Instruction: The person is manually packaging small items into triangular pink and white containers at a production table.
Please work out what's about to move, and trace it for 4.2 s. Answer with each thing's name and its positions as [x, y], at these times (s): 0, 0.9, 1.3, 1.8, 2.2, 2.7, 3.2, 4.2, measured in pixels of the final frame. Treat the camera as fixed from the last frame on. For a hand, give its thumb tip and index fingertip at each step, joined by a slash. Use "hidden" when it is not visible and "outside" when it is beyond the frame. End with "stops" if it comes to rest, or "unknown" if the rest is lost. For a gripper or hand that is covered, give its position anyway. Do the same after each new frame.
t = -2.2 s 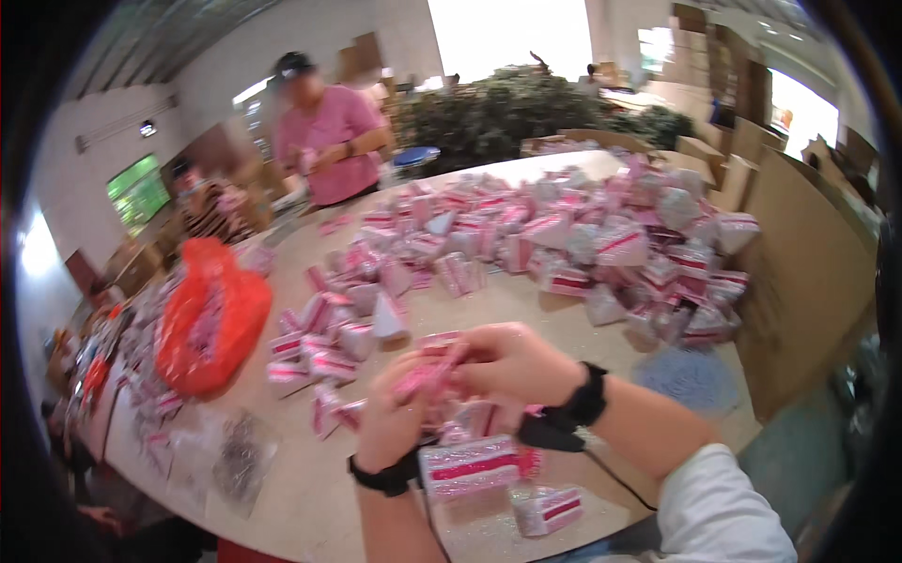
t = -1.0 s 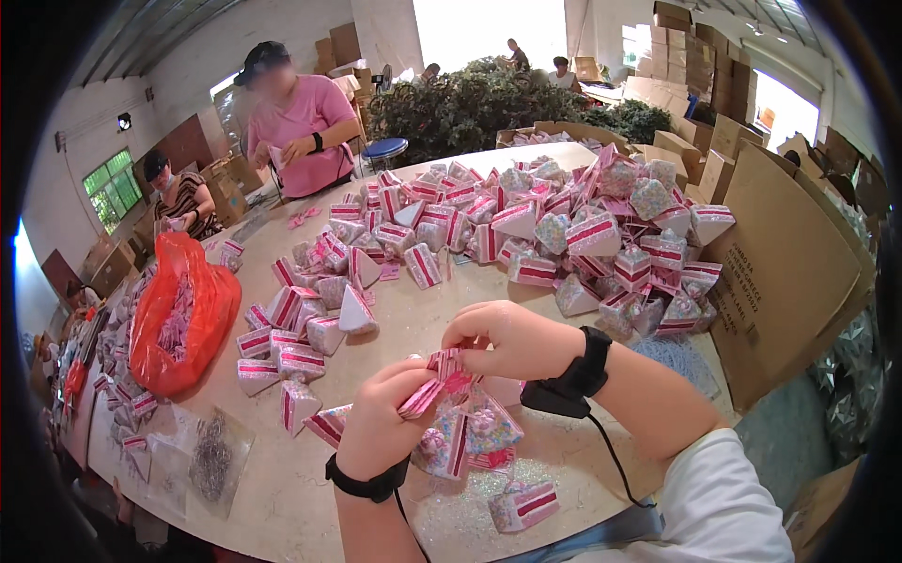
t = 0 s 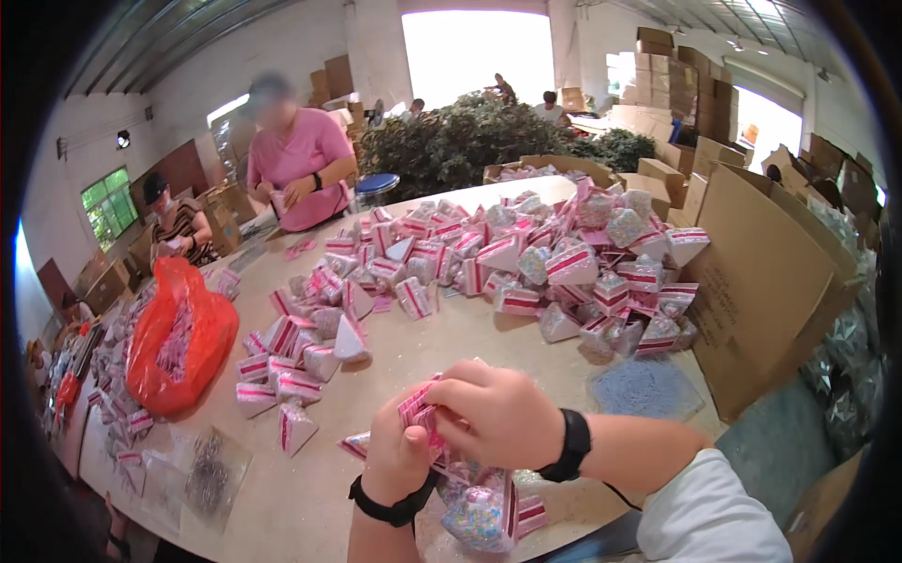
bunch of cake-slice ornaments with pink tags: [458, 476] [476, 478] [464, 479] [469, 457] [455, 453] [450, 457] [454, 457] [423, 436]
left hand: [411, 435]/[448, 391] [477, 464]/[477, 413] [462, 447]/[470, 418] [466, 435]/[476, 401] [462, 430]/[461, 402] [460, 425]/[454, 401] [450, 424]/[445, 396] [403, 400]/[400, 397]
right hand: [441, 419]/[434, 400] [465, 423]/[454, 400] [460, 426]/[449, 400] [467, 411]/[468, 394] [466, 419]/[465, 403] [460, 427]/[461, 412] [470, 438]/[465, 409] [638, 347]/[640, 344]

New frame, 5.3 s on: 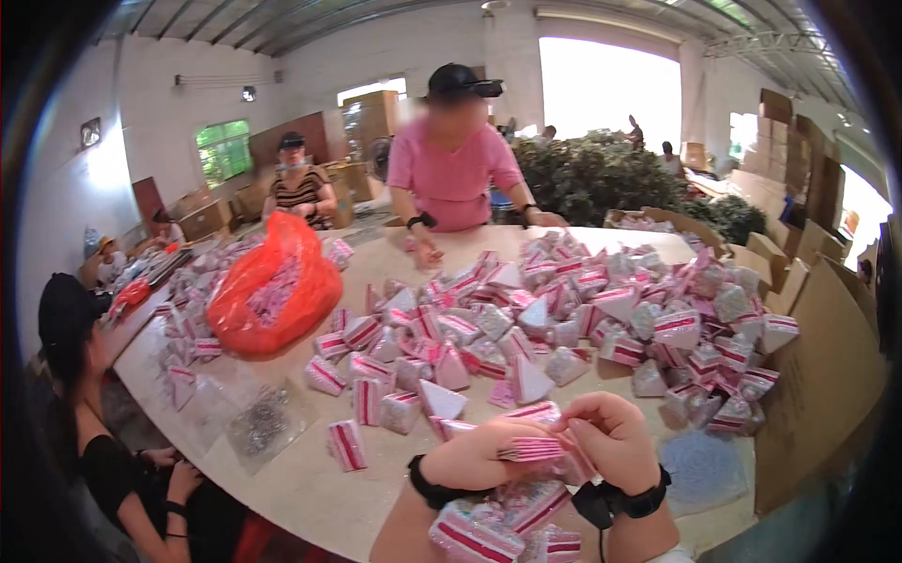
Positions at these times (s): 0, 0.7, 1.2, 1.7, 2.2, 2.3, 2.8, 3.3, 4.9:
bunch of cake-slice ornaments with pink tags: [510, 479] [524, 476] [521, 472] [528, 483] [532, 484] [530, 481] [529, 471] [508, 475] [533, 453]
thin pale blue string tie: [567, 419] [590, 398] [612, 391] [590, 400] [576, 402] [600, 385] hidden hidden [554, 391]
left hand: [537, 467]/[556, 448] [545, 463]/[561, 451] [534, 453]/[554, 439] [541, 470]/[564, 456] [546, 467]/[565, 455] [546, 464]/[564, 453] [525, 460]/[539, 450] [517, 458]/[529, 448] [537, 415]/[541, 406]
right hand: [570, 427]/[563, 414] [613, 390]/[607, 383] [626, 384]/[620, 377] [604, 396]/[596, 386] [591, 396]/[583, 388] [620, 378]/[615, 370] [596, 418]/[592, 395] [542, 449]/[525, 422] [549, 403]/[546, 386]

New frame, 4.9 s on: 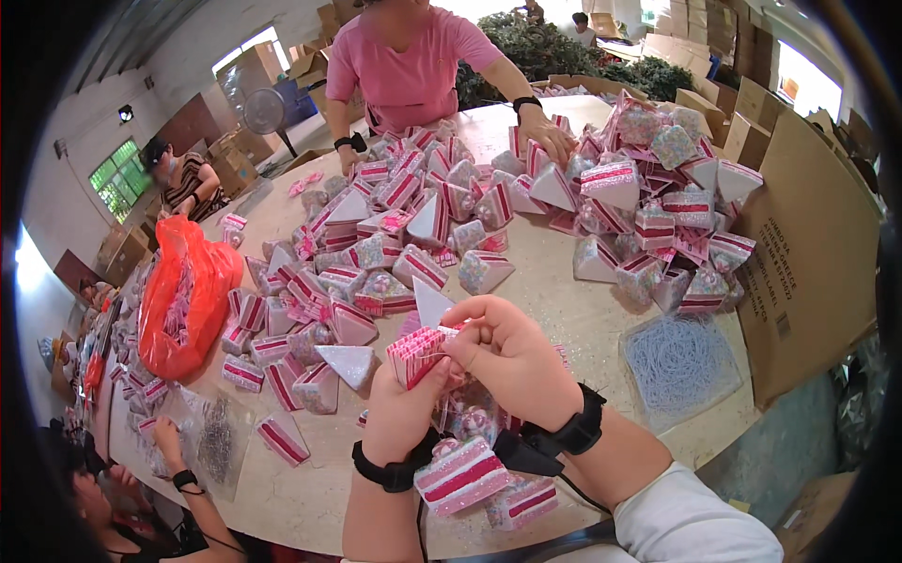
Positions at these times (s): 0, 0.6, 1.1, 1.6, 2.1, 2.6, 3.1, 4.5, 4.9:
bunch of cake-slice ornaments with pink tags: [451, 415] [448, 417] [449, 418] [447, 409] [438, 416] [433, 423] [438, 430] [442, 435] [460, 432]
thin pale blue string tie: [451, 329] [442, 327] [437, 329] hidden hidden hidden [443, 399] hidden hidden
left hand: [446, 360]/[451, 345] [440, 354]/[443, 341] [444, 368]/[449, 348] [445, 385]/[450, 348] [437, 402]/[448, 338] [460, 426]/[455, 380] [446, 402]/[456, 375] [413, 419]/[415, 329] [427, 403]/[429, 385]
right hand: [447, 349]/[440, 324] [440, 354]/[445, 331] [436, 358]/[432, 329] [444, 375]/[425, 356] [468, 391]/[449, 383] [467, 418]/[449, 412] [458, 411]/[445, 361] [460, 389]/[444, 372] [459, 389]/[442, 374]

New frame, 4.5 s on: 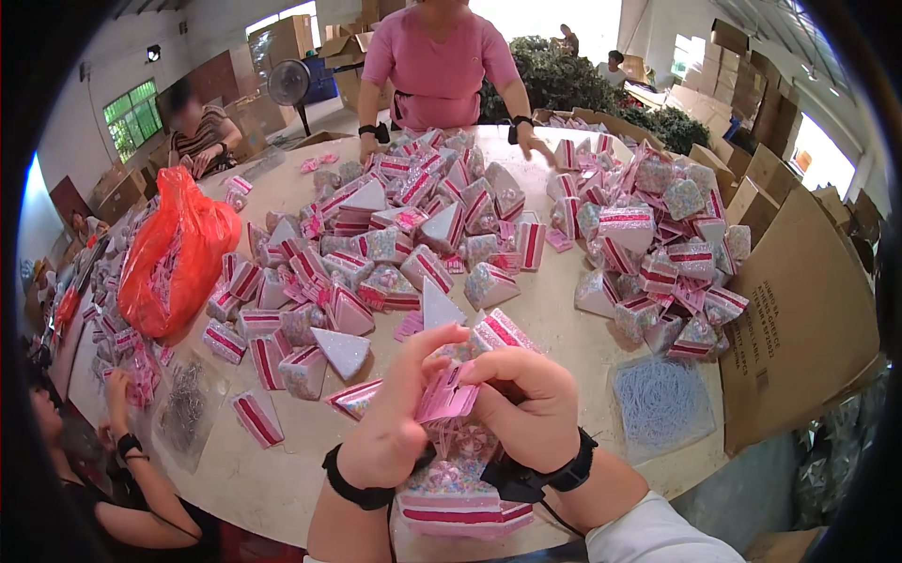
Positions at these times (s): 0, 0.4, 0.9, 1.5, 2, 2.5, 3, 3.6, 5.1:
bunch of cake-slice ornaments with pink tags: [454, 436] [464, 434] [445, 420] [437, 434] [439, 442] [434, 432] [427, 423] [449, 433] [449, 418]
thin pale blue string tie: hidden hidden hidden hidden [416, 386] [421, 372] [428, 370] [436, 366] hidden
left hand: [435, 417]/[441, 328] [445, 402]/[447, 385] [431, 406]/[415, 398] [377, 385]/[363, 379] [421, 385]/[404, 385] [431, 384]/[429, 367] [313, 351]/[312, 357] [409, 377]/[411, 377] [450, 492]/[450, 482]
right hand: [473, 394]/[463, 374] [474, 393]/[463, 377] [448, 410]/[436, 395] [418, 416]/[402, 399] [420, 400]/[419, 390] [440, 376]/[438, 362] [429, 394]/[434, 382] [458, 377]/[450, 375] [632, 335]/[620, 324]

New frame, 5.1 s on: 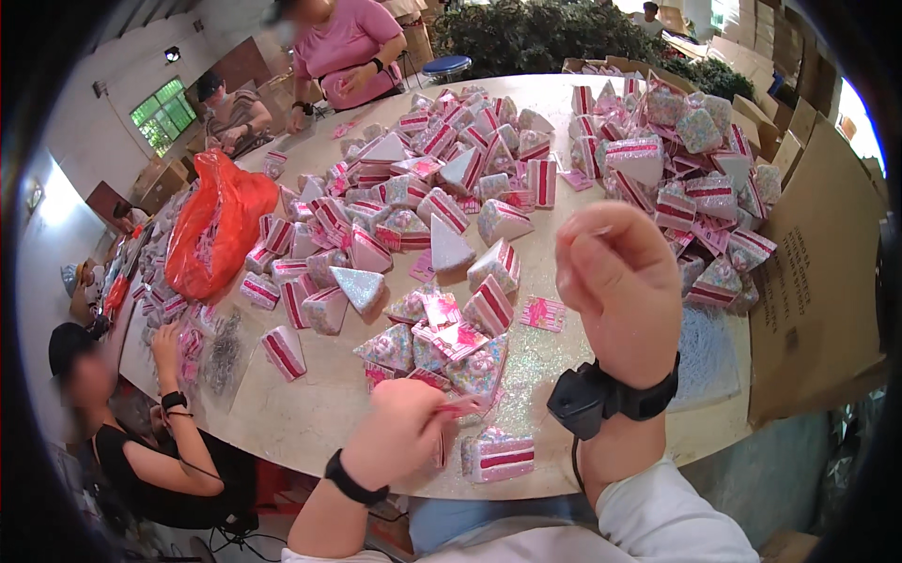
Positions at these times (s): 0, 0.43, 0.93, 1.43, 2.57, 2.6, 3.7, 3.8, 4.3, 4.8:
bunch of cake-slice ornaments with pink tags: [444, 345] [435, 352] [439, 347] [436, 348] [456, 360] [457, 359] [458, 356] [457, 353] [472, 359] [471, 379]
left hand: [441, 421]/[440, 410] [334, 438]/[322, 406] [413, 389]/[398, 367] [427, 351]/[402, 338] [461, 359]/[440, 323] [461, 360]/[441, 323] [476, 353]/[412, 295] [475, 352]/[417, 295] [470, 356]/[459, 306] [467, 362]/[473, 343]
right hand: [576, 238]/[559, 225] [451, 352]/[466, 339] [457, 310]/[477, 307] [456, 320]/[479, 312] [463, 356]/[440, 311] [461, 356]/[441, 313] [454, 359]/[451, 337] [451, 361]/[450, 340] [487, 313]/[466, 290] [467, 346]/[450, 332]

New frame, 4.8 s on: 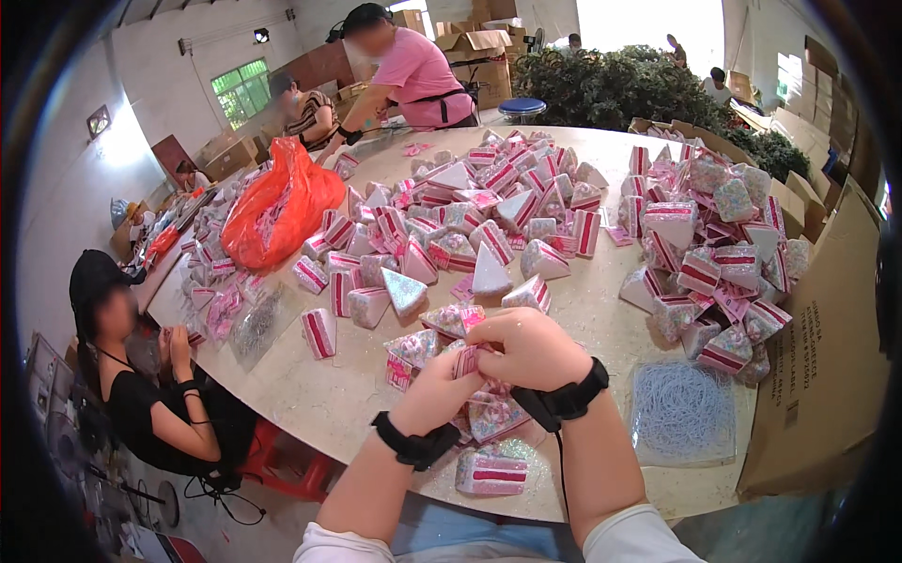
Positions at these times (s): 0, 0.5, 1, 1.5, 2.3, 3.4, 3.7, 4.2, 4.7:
bunch of cake-slice ornaments with pink tags: [482, 387] [474, 412] [540, 375] [595, 348] [555, 382] [543, 394] [523, 408] [508, 410] [509, 397]
pink and white cake-slice ornament: [492, 473] [492, 473] [492, 473] [489, 502] [409, 414] [451, 400] [442, 403] [449, 430] [400, 439]
pink and white cake-slice ornament: hidden [460, 365] [460, 365] [460, 365] [460, 365] [460, 365] [462, 373] [470, 406] [408, 404]
left hand: [483, 373]/[492, 358] [432, 395]/[431, 377] [456, 402]/[467, 382] [503, 453]/[497, 441] [380, 369]/[371, 363] [447, 345]/[439, 342] [449, 343]/[440, 339] [439, 342]/[445, 334] [367, 361]/[373, 365]
right hand: [485, 355]/[474, 341] [506, 372]/[495, 365] [645, 299]/[638, 280] [641, 288]/[638, 269] [589, 323]/[581, 309] [563, 339]/[556, 322] [522, 353]/[517, 339] [504, 355]/[501, 347] [518, 344]/[512, 332]

